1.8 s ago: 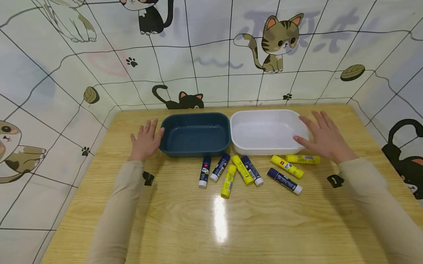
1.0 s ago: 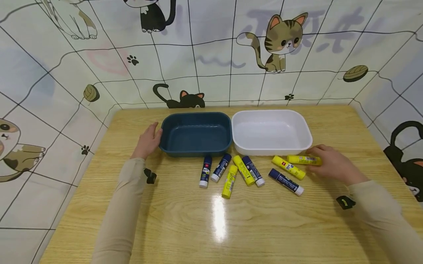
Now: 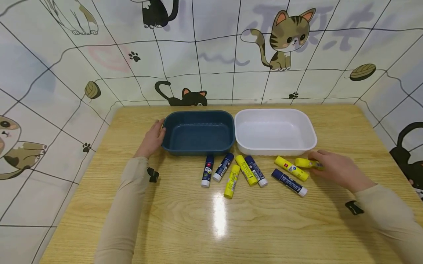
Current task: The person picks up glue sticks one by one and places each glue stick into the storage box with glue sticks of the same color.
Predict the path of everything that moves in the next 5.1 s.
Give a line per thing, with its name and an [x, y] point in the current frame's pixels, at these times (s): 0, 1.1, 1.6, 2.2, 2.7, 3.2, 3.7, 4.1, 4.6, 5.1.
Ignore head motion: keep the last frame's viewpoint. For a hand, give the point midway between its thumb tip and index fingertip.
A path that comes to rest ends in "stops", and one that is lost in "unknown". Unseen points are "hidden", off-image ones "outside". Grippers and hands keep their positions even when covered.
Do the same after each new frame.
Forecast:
yellow glue stick: [309, 164] [305, 143] [292, 133] [288, 128] [289, 132] [290, 135] [295, 132] stops
right hand: [313, 169] [310, 148] [299, 137] [291, 129] [294, 131] [291, 127] [289, 133] [298, 149] [303, 163] [303, 169]

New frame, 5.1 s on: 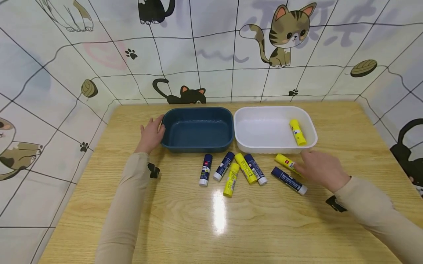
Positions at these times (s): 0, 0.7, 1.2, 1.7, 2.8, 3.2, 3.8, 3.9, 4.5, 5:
yellow glue stick: [290, 164] [286, 163] [288, 165] [287, 163] [282, 144] [279, 135] [281, 124] [281, 123] [282, 127] [283, 130]
right hand: [302, 167] [286, 163] [285, 163] [284, 162] [282, 144] [281, 136] [281, 125] [282, 123] unknown

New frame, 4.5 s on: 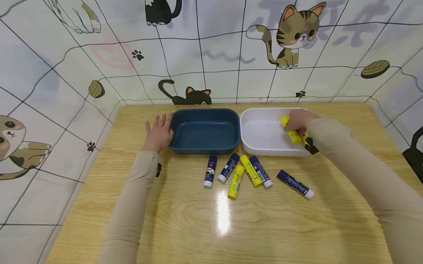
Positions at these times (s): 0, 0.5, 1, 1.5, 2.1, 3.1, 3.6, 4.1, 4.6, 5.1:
dark blue glue stick with white base: [295, 185] [295, 185] [295, 185] [295, 185] [295, 185] [290, 180] [288, 182] [279, 177] [264, 166] [256, 154]

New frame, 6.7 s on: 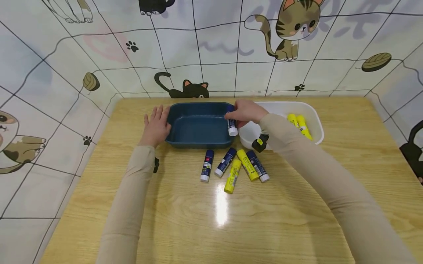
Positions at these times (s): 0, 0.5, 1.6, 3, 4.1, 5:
dark blue glue stick with white base: [232, 122] [227, 125] [219, 124] [215, 131] stops
right hand: [232, 118] [228, 121] [221, 118] [254, 155] [257, 163] [254, 160]

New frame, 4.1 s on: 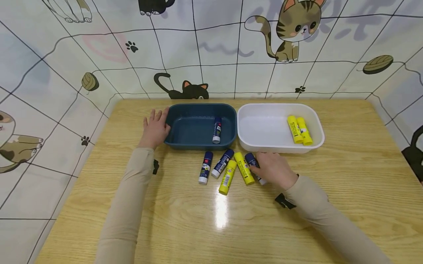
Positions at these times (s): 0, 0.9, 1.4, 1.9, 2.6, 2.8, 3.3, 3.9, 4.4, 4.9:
dark blue glue stick with white base: [256, 168] [252, 164] [243, 156] [233, 144] [221, 126] [220, 123] [215, 120] [212, 128] [210, 132] [207, 131]
right hand: [257, 165] [253, 162] [244, 153] [235, 142] [225, 125] [223, 124] [216, 116] [213, 123] stops

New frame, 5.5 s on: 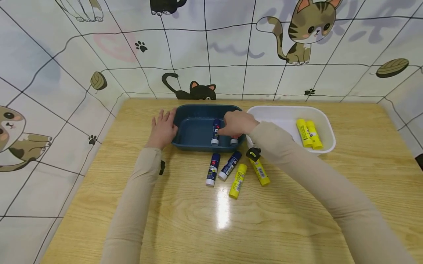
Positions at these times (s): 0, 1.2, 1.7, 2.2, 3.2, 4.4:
yellow glue stick: [260, 170] [260, 170] [260, 170] [259, 169] [259, 175] [284, 161]
right hand: [227, 134] [244, 153] [258, 164] [265, 171] [263, 176] [290, 164]

